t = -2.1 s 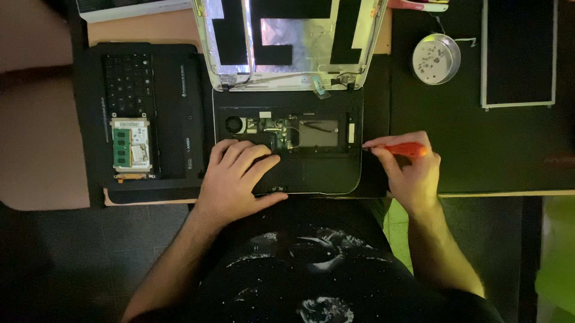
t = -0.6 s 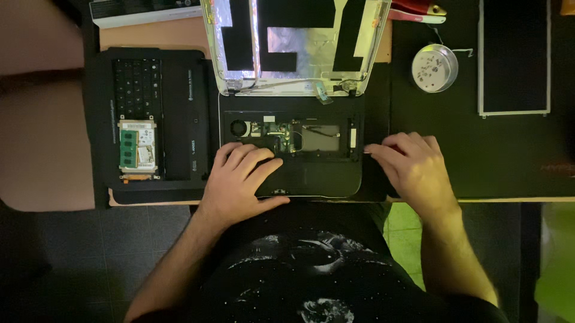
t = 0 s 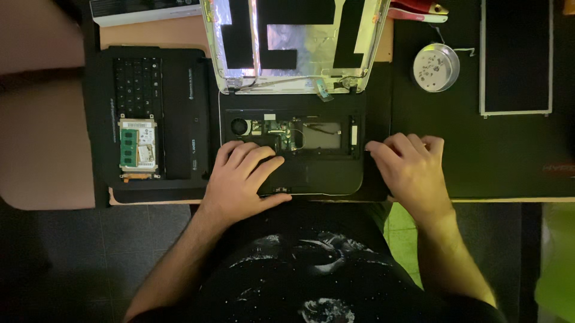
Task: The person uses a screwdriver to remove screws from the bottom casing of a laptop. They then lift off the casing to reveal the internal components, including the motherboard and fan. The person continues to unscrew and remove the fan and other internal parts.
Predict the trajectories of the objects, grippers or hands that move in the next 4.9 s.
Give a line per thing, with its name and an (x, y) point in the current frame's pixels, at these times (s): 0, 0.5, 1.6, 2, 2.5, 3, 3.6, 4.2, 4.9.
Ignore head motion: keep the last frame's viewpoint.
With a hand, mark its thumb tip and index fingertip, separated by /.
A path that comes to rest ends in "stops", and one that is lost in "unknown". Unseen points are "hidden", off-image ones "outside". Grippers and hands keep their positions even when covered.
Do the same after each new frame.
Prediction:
orange-handled screwdriver: hidden hidden (405, 139) (408, 162) (408, 166) (404, 178) (403, 182) (394, 180) (390, 192)
left hand: (290, 193)/(283, 160) (290, 193)/(282, 159) (289, 191)/(282, 156) (290, 187)/(282, 155) (290, 189)/(283, 155) (290, 189)/(283, 155) (290, 188)/(283, 154) (291, 187)/(284, 153) (267, 192)/(253, 159)
right hand: (375, 148)/(372, 151) (391, 146)/(391, 145) (385, 142)/(394, 136) (389, 164)/(401, 157) (385, 168)/(399, 160) (371, 177)/(395, 170) (374, 184)/(391, 180) (379, 173)/(377, 170) (374, 185)/(373, 184)

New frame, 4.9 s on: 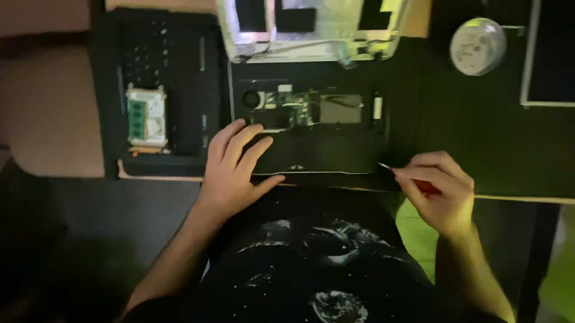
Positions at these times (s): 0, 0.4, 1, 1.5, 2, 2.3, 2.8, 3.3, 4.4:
orange-handled screwdriver: (416, 182) (321, 182) (297, 181) (284, 173) (284, 184) (279, 195) (282, 208) (281, 202) (225, 126)
left hand: (283, 175)/(270, 140) (267, 174)/(251, 150) (273, 175)/(255, 150) (271, 173)/(254, 149) (271, 173)/(253, 150) (270, 172)/(253, 149) (266, 173)/(249, 146) (265, 171)/(236, 146) (258, 178)/(228, 159)
right hand: (398, 174)/(397, 173) (301, 187)/(311, 180) (280, 181)/(296, 181) (270, 177)/(272, 168) (273, 185)/(280, 181) (274, 200)/(270, 202) (269, 208)/(267, 204) (284, 222)/(261, 204) (216, 144)/(217, 133)

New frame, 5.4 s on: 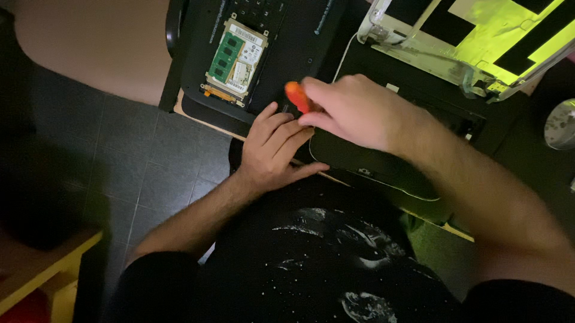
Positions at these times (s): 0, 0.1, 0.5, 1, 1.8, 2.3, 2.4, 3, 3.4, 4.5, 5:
orange-handled screwdriver: (299, 100) (289, 97) (331, 56) (334, 72) (403, 63) (522, 143) (525, 144) (543, 147) stops
black laptop palmrest casing: (400, 126) (400, 126) (400, 126) (400, 126) (400, 126) (400, 126) (400, 126) (404, 124) (403, 123) (402, 124) (392, 142)
open white laptop: (426, 69) (426, 69) (426, 69) (426, 69) (426, 69) (426, 69) (426, 69) (426, 69) (426, 69) (425, 60) (416, 85)
left hand: (329, 165)/(312, 131) (330, 164)/(313, 131) (332, 164)/(312, 131) (333, 166)/(313, 126) (333, 165)/(312, 121) (331, 166)/(310, 119) (331, 166)/(311, 118) (326, 166)/(309, 116) (325, 165)/(308, 115) (327, 167)/(312, 116) (315, 180)/(302, 127)
right hand: (306, 115)/(309, 104) (297, 116)/(303, 102) (324, 84)/(330, 76) (325, 94)/(328, 83) (389, 99)/(389, 96) (503, 154)/(524, 148) (505, 153)/(535, 141) (400, 187)/(416, 140) (400, 187)/(415, 141) (408, 194)/(422, 146) (393, 208)/(409, 165)

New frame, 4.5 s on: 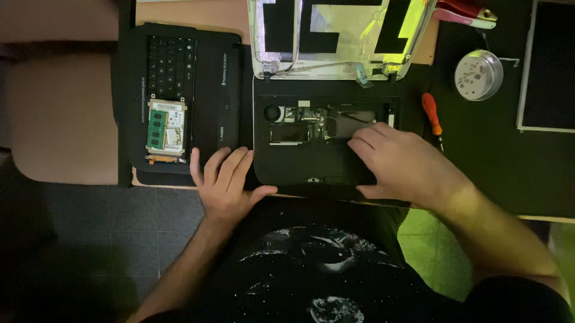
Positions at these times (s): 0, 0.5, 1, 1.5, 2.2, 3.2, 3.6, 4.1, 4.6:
black laptop palmrest casing: (328, 135) (327, 152) (327, 151) (326, 151) (327, 154) (334, 168) (349, 170) (341, 144) (317, 130)
open white laptop: (329, 80) (330, 100) (330, 100) (330, 100) (331, 101) (382, 120) stops
left hand: (279, 191)/(253, 153) (274, 205)/(249, 165) (274, 203)/(250, 165) (273, 205)/(250, 165) (279, 204)/(249, 166) (257, 195)/(251, 193) (275, 201)/(280, 195) (261, 187)/(265, 183) (245, 188)/(248, 177)
right hand: (361, 191)/(356, 147) (355, 208)/(351, 166) (362, 211)/(352, 165) (360, 212)/(348, 165) (355, 214)/(342, 168) (362, 239)/(350, 182) (374, 237)/(363, 182) (423, 179)/(422, 163) (396, 166)/(412, 137)

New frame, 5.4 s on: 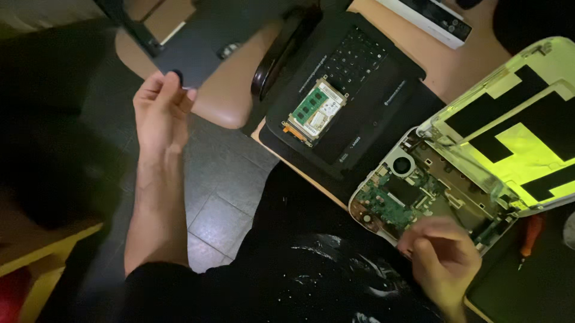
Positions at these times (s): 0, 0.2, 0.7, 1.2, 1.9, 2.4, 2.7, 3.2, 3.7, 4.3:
orange-handled screwdriver: (530, 240) (530, 240) (530, 240) (530, 240) (517, 192) (514, 196) (438, 162) (405, 132) (415, 162) (410, 171)
black laptop palmrest casing: (184, 22) (195, 25) (242, 36) (205, 78) stops
open white laptop: (463, 170) (463, 170) (463, 170) (463, 170) (463, 170) (463, 170) (463, 170) (463, 170) (463, 170) (423, 148)
left hand: (174, 75)/(173, 86) (188, 78)/(184, 86) (232, 79)/(229, 92) (201, 84)/(210, 99) (367, 186)/(363, 180) (367, 182)/(357, 170) (367, 183)/(365, 161) (366, 183)/(365, 160) (359, 152)/(367, 137) (365, 161)/(370, 151)
right hand: (418, 241)/(422, 233) (425, 245)/(426, 239) (384, 239)/(385, 232) (382, 244)/(385, 239) (508, 195)/(529, 193) (515, 204)/(514, 193) (414, 177)/(434, 133) (385, 137)/(405, 114) (397, 158)/(411, 162) (405, 174)/(401, 166)

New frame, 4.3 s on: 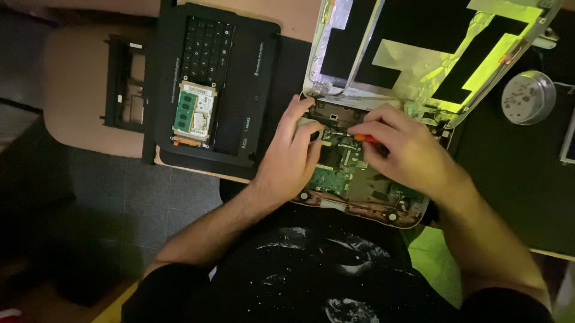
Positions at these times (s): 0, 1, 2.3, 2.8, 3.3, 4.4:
left hand: (319, 138)/(321, 126) (318, 127)/(323, 125) (324, 125)/(325, 129) stops
right hand: (363, 142)/(357, 135) (352, 134)/(352, 131) (350, 129)/(357, 139) (353, 128)/(358, 134) (353, 127)/(360, 134) (354, 133)/(359, 134)

